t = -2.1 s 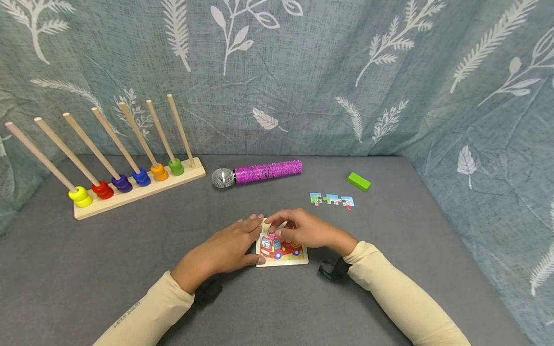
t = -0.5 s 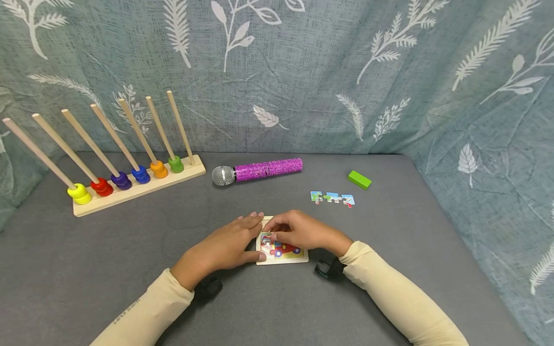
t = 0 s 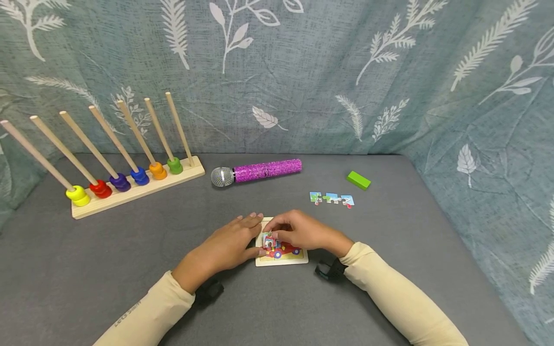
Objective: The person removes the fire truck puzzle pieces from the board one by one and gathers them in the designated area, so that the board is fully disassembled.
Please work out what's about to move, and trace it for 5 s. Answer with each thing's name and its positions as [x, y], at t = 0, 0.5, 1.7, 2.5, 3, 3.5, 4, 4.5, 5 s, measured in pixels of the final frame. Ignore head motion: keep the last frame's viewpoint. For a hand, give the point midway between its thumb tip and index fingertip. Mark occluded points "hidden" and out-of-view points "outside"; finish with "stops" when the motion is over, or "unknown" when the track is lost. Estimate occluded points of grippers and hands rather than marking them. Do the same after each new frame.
red and white truck windshield puzzle piece: [271, 241] [280, 234] [304, 214] [317, 214] [318, 215] [318, 216] hidden hidden hidden
left hand: [254, 237] [256, 240] [259, 246] stops
right hand: [258, 232] [269, 226] [291, 209] [306, 207] [306, 207] [309, 206] [290, 218] [280, 224] [274, 225]

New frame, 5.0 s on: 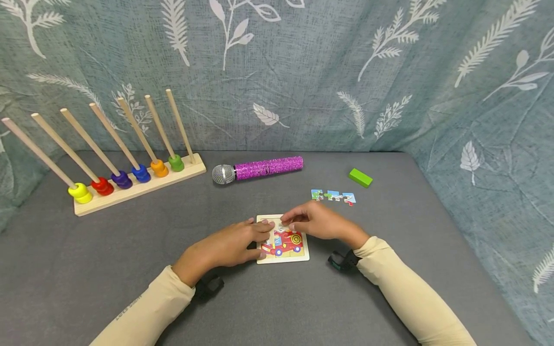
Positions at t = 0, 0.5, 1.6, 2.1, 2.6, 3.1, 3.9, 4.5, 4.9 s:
red and blue truck cab puzzle piece: [281, 238] [281, 238] [281, 238] [282, 238] [284, 238] [291, 231] [317, 219] [328, 214] [334, 214]
right hand: [275, 222] [274, 223] [270, 223] [268, 226] [274, 232] [279, 221] [304, 208] [315, 205] [322, 205]

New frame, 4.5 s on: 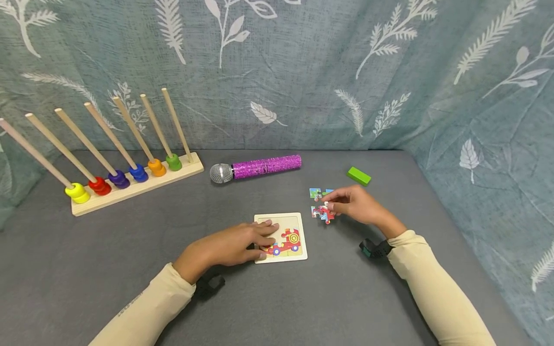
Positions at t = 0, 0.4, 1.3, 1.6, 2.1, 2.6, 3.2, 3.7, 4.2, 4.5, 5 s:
right hand: [313, 203] [320, 203] [321, 203] [323, 203] [322, 202] [314, 206] [304, 216] [291, 220] [280, 222] stops

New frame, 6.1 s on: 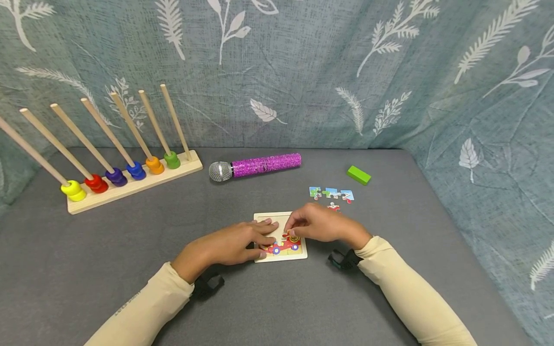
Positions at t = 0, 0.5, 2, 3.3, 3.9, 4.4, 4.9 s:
red puzzle piece with yellow hose reel: [293, 237] [293, 236] [322, 216] [348, 210] stops
right hand: [278, 232] [279, 229] [308, 213] [335, 204] [338, 206] [340, 203] [327, 203]

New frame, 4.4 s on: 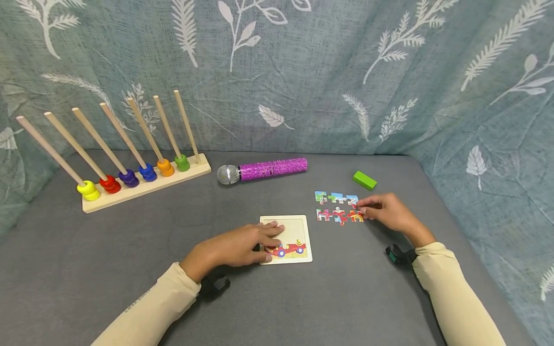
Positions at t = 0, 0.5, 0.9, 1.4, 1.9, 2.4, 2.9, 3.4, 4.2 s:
right hand: [346, 208] [333, 207] [316, 215] [298, 222] [283, 229] [268, 234] [265, 235] stops

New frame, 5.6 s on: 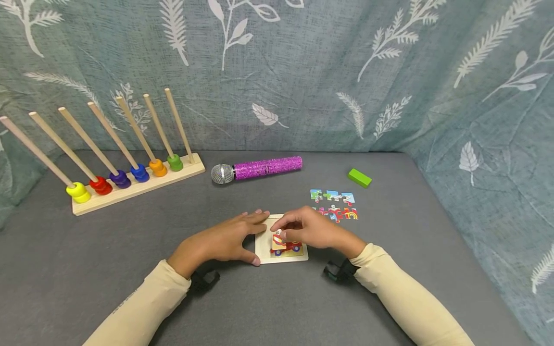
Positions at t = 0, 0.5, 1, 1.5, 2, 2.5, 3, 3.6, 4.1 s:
red and yellow truck bumper puzzle piece: [278, 241] [291, 235] [306, 231] [318, 229] [321, 234] [321, 233] [320, 234] [320, 234] hidden
right hand: [266, 231] [276, 225] [292, 221] [303, 219] [307, 224] [307, 223] [309, 218] [297, 227] [288, 232]

